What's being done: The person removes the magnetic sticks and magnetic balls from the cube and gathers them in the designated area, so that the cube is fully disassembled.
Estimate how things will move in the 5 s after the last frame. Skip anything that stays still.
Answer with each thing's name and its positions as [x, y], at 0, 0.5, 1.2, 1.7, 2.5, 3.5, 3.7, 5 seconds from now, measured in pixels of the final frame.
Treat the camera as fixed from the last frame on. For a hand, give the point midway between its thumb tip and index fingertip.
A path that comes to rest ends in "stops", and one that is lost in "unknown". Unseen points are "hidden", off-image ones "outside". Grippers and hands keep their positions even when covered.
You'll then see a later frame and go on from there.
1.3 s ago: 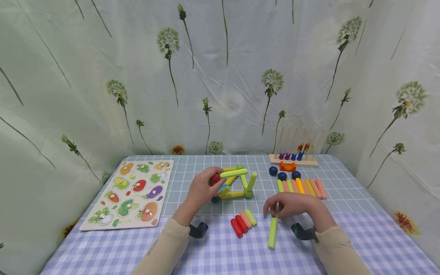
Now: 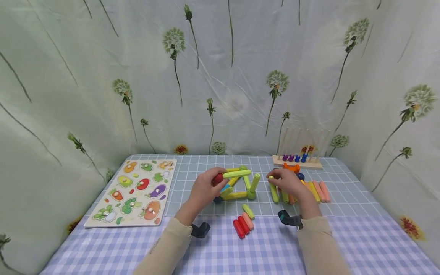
long light-green magnetic stick: [274, 190] [280, 195] [283, 198] [286, 198] hidden hidden hidden hidden
long light-green magnetic stick: [255, 183] [255, 183] [255, 183] [255, 183] [263, 186] [276, 192] [276, 193] hidden
right hand: [266, 181] [270, 183] [275, 192] [268, 183] [264, 180] [268, 186] [269, 188] [239, 181]

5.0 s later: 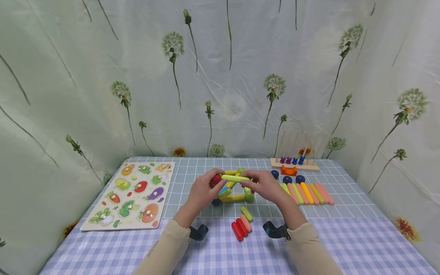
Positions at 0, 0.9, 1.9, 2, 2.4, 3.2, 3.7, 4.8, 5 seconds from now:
long light-green magnetic stick: [236, 178] [252, 172] [265, 187] [265, 189] [266, 194] [265, 197] [267, 197] hidden hidden
left hand: [224, 180] [224, 179] [224, 179] [224, 179] [224, 179] [224, 180] [224, 180] [223, 189] [221, 195]
right hand: [237, 183] [253, 171] [262, 180] [262, 182] [261, 188] [260, 191] [260, 192] [245, 195] [244, 198]

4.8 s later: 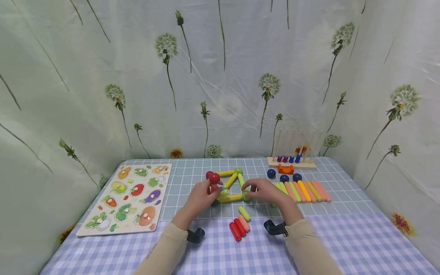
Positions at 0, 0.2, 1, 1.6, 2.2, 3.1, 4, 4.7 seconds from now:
short light-green magnetic stick: [223, 194] [223, 194] [227, 193] [235, 191] [234, 194] [246, 202] [240, 209] [248, 222]
red magnetic ball: [214, 179] [215, 179] [220, 179] [230, 178] stops
long pink magnetic stick: [214, 188] [214, 189] [219, 191] [227, 191] stops
short light-green magnetic stick: [244, 214] [244, 214] [244, 214] [244, 214] [244, 214] [244, 214] [244, 217] [243, 224]
left hand: [220, 190] [218, 196] [221, 202] [229, 202] stops
right hand: [242, 195] [241, 198] [242, 191] [237, 191] [233, 195] [241, 200] [233, 213] [238, 216]

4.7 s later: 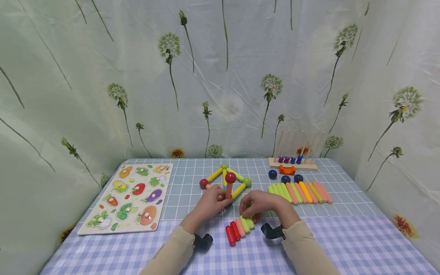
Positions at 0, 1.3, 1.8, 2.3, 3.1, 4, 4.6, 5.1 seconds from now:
red magnetic ball: [230, 178] [230, 178] [234, 180] [244, 177] [251, 171] stops
long pink magnetic stick: [229, 191] [229, 192] [231, 192] [241, 191] [247, 184] stops
left hand: [230, 202] [211, 186] [212, 188] [211, 189] [214, 192] unknown
right hand: [240, 216] [231, 200] [232, 200] [237, 201] [242, 195] [239, 183] [242, 172] [243, 170]

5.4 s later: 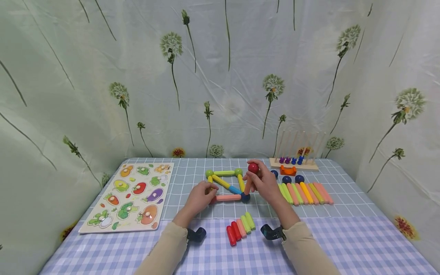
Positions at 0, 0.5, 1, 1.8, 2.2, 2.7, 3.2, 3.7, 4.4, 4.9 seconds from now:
right hand: [246, 168] [248, 167] [252, 167] [250, 175] [248, 176] [249, 176] [249, 173] [248, 171] stops

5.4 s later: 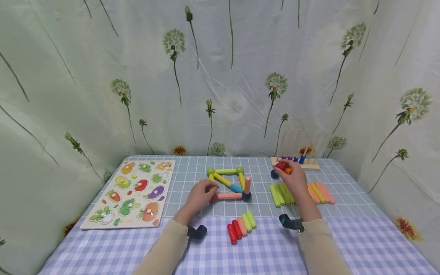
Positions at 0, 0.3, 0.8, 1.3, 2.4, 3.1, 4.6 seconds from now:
red magnetic ball: [281, 167] [278, 175] hidden hidden hidden [279, 179] [279, 179]
long pink magnetic stick: [247, 185] [247, 185] [247, 185] [248, 185] [267, 189] hidden [268, 186]
left hand: [216, 189] [216, 189] [216, 189] [215, 189] [216, 190] [216, 192] [218, 199]
right hand: [277, 165] [275, 175] [273, 172] [246, 183] [263, 184] [247, 187] [241, 198]

